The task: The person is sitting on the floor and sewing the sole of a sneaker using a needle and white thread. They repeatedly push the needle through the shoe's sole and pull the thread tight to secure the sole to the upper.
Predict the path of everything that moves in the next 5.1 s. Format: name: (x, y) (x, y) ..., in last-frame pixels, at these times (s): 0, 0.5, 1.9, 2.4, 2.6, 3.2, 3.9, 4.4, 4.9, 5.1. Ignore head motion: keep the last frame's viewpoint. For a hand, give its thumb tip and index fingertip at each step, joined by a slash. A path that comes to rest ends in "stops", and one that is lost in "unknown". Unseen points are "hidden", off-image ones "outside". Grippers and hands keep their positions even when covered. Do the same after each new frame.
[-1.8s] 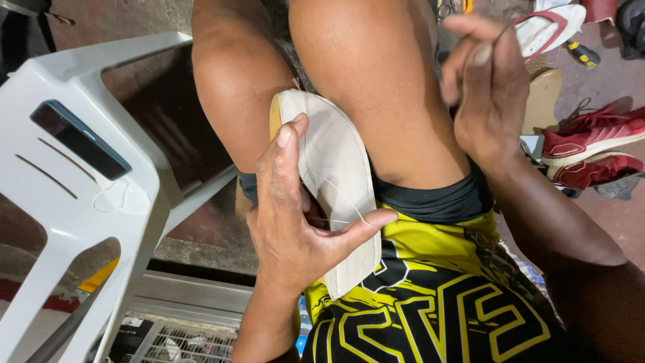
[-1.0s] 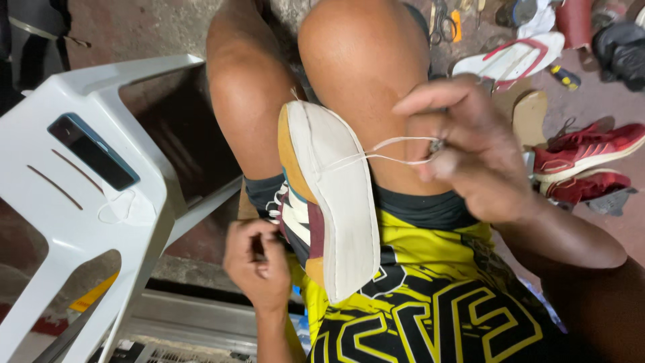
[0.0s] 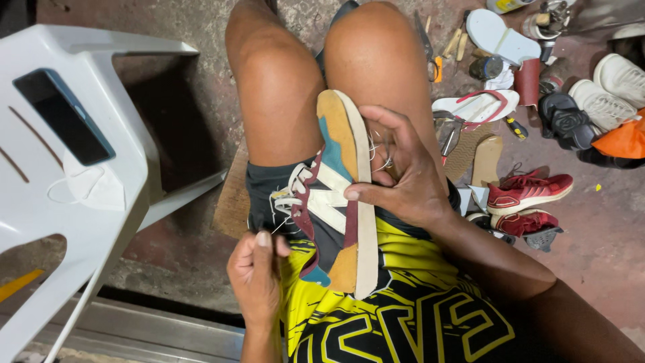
multicolored sneaker with white sole: (338, 196) (338, 188) (314, 199) (318, 197) (323, 196) (336, 195) (334, 179) (308, 196) (316, 201) (313, 203)
sewing awl needle with handle: (389, 163) (390, 155) (378, 141) (390, 146) (439, 126) hidden hidden (471, 94) (379, 162) (378, 162)
white thread: (373, 151) (378, 150) hidden (381, 145) (397, 129) hidden hidden (382, 129) stops
left hand: (264, 235)/(275, 254) (246, 258)/(241, 273) (297, 202)/(296, 187) (293, 201)/(297, 186) (297, 198)/(296, 179) (328, 190)/(337, 172) (307, 221)/(325, 187) (274, 226)/(290, 188) (278, 236)/(313, 182) (277, 237)/(309, 186)
right hand: (347, 197)/(366, 113) (349, 186)/(365, 104) (383, 141)/(388, 134) (391, 159)/(395, 152) (409, 132)/(423, 140) (352, 127)/(367, 132) (370, 109)/(386, 126) (477, 85)/(439, 90) (392, 171)/(372, 148) (396, 168)/(374, 149)

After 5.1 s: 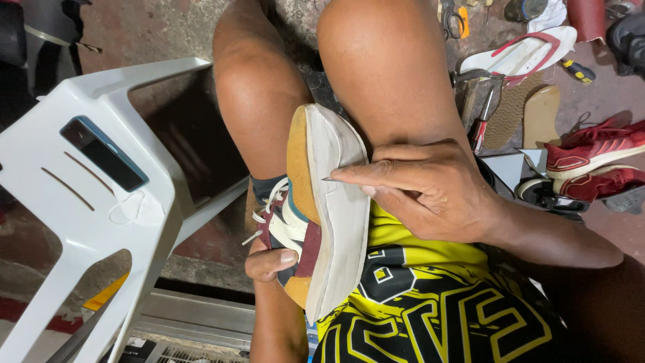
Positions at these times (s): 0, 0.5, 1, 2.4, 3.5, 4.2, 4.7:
multicolored sneaker with white sole: (316, 212) (319, 208) (324, 193) (329, 184) (321, 194) (333, 189) (334, 180)
sewing awl needle with handle: (348, 182) (348, 178) (359, 149) (355, 132) (382, 148) (408, 166) (372, 153)
white thread: (339, 156) (339, 156) (339, 156) (339, 156) hidden (358, 126) (359, 140)
left hand: (280, 255)/(309, 197) (287, 254)/(306, 200) (347, 245)/(337, 210) (343, 229)/(338, 197) (251, 254)/(267, 257) (283, 240)/(279, 228) (350, 223)/(347, 199)
right hand: (370, 184)/(339, 171) (379, 180)/(344, 167) (388, 150)/(359, 141) (398, 148)/(360, 135) (364, 157)/(364, 150) (390, 174)/(380, 162) (373, 165)/(378, 151)

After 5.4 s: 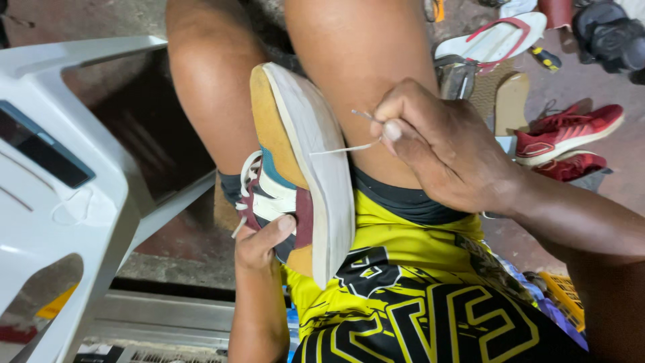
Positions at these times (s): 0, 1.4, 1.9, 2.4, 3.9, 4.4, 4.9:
multicolored sneaker with white sole: (300, 176) (315, 184) (312, 178) (317, 178) (340, 165) (319, 182) (318, 177)
sewing awl needle with handle: (373, 119) (335, 148) (330, 143) (363, 135) (410, 117) (366, 145) (369, 139)
white thread: (345, 150) (337, 120) (337, 120) (337, 120) (252, 243) (353, 152) (359, 146)
left hand: (286, 224)/(286, 176) (327, 227)/(306, 174) (326, 220)/(314, 184) (327, 217)/(325, 186) (269, 248)/(263, 245) (297, 227)/(303, 219) (248, 246)/(257, 245)
right hand: (383, 134)/(386, 127) (362, 152)/(341, 144) (360, 143)/(338, 140) (348, 144)/(348, 138) (394, 127)/(384, 121) (373, 148)/(355, 141) (376, 140)/(361, 141)

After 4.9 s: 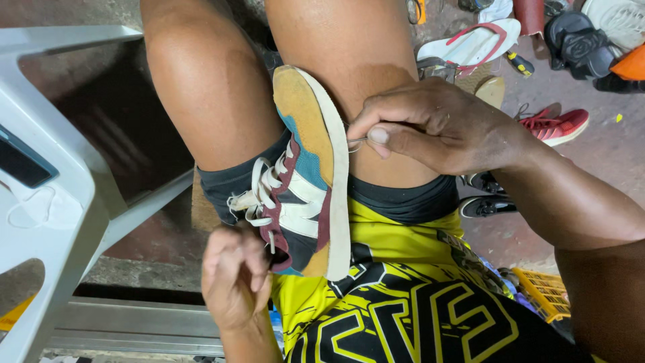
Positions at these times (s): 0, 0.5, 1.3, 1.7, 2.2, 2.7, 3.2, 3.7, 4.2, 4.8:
multicolored sneaker with white sole: (310, 177) (310, 185) (316, 188) (317, 189) (315, 183) (313, 188) (314, 182) (311, 184) (314, 182) (306, 191)
sewing awl needle with handle: (363, 139) (392, 133) hidden hidden hidden hidden hidden hidden hidden (382, 132)
white thread: (355, 147) (349, 153) (319, 112) (319, 112) (319, 112) (319, 112) (327, 130) (335, 146) (343, 154) (353, 133)
left hand: (237, 248)/(246, 246) (298, 205)/(298, 176) (290, 197)/(295, 168) (298, 200)/(302, 171) (294, 198)/(296, 170) (290, 205)/(292, 175) (283, 199)/(286, 174) (280, 198)/(285, 173) (283, 199)/(288, 173) (251, 244)/(256, 220)
right hand: (371, 140)/(355, 141) (364, 150)/(348, 143) (372, 152)/(349, 145) (365, 156)/(348, 149) (352, 158)/(350, 148) (347, 159)/(370, 138) (344, 152)/(386, 136) (359, 159)/(359, 140) (342, 161)/(376, 133) (386, 139)/(420, 122)

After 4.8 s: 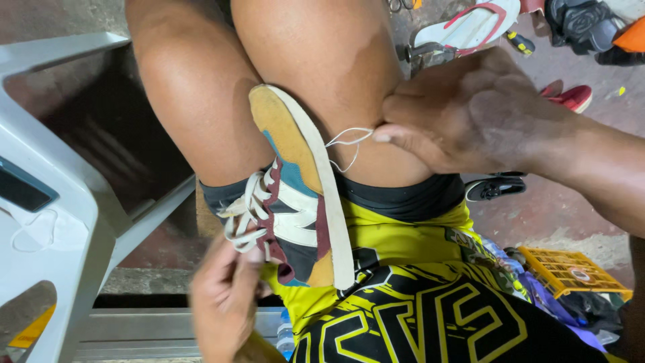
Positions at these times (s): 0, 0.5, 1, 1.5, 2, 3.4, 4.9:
multicolored sneaker with white sole: (302, 192) (330, 195) (318, 188) (311, 185) (317, 181) (322, 175) (312, 178)
sewing awl needle with handle: (379, 131) (374, 152) (370, 172) (413, 153) (402, 137) (356, 169) (365, 128)
white thread: (349, 139) (365, 152) (326, 148) (355, 167) (350, 165) (353, 160) (357, 122)
left hand: (249, 251)/(252, 226) (354, 147)/(346, 137) (295, 165)/(282, 138) (359, 178)/(357, 97) (366, 188)/(323, 83) (360, 175)/(321, 86) (245, 259)/(240, 293)
right hand: (384, 139)/(418, 120) (369, 176)/(382, 148) (348, 179)/(350, 162) (363, 172)/(365, 164) (364, 137)/(368, 123) (377, 161)/(360, 116) (322, 172)/(333, 93)

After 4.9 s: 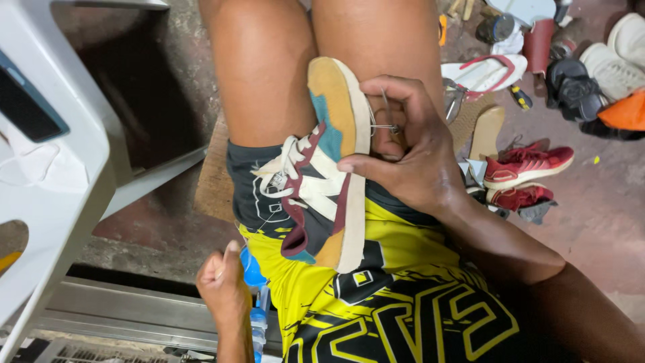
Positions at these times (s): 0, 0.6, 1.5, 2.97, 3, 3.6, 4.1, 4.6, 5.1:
multicolored sneaker with white sole: (328, 169) (313, 176) (312, 175) (311, 175) (309, 176) (295, 197) (299, 189) (319, 174) (322, 171)
sewing awl needle with handle: (393, 128) (387, 134) (404, 124) (456, 62) (464, 55) (367, 176) (357, 172) (370, 142) (366, 139)
white thread: (379, 125) (352, 107) (374, 136) (388, 112) (386, 112) (357, 109) stops
left hand: (232, 246)/(221, 280) (294, 215)/(294, 205) (273, 197)/(288, 185) (338, 239)/(328, 211) (336, 235)/(327, 210) (258, 249)/(285, 168) (272, 240)/(282, 172) (338, 216)/(328, 170) (345, 207)/(339, 176)
right hand: (342, 163)/(370, 89) (371, 176)/(394, 75) (393, 135)/(404, 135) (442, 88)/(442, 100) (452, 86)/(450, 98) (380, 182)/(361, 163) (386, 180)/(356, 159) (398, 148)/(377, 134) (377, 148)/(376, 136)

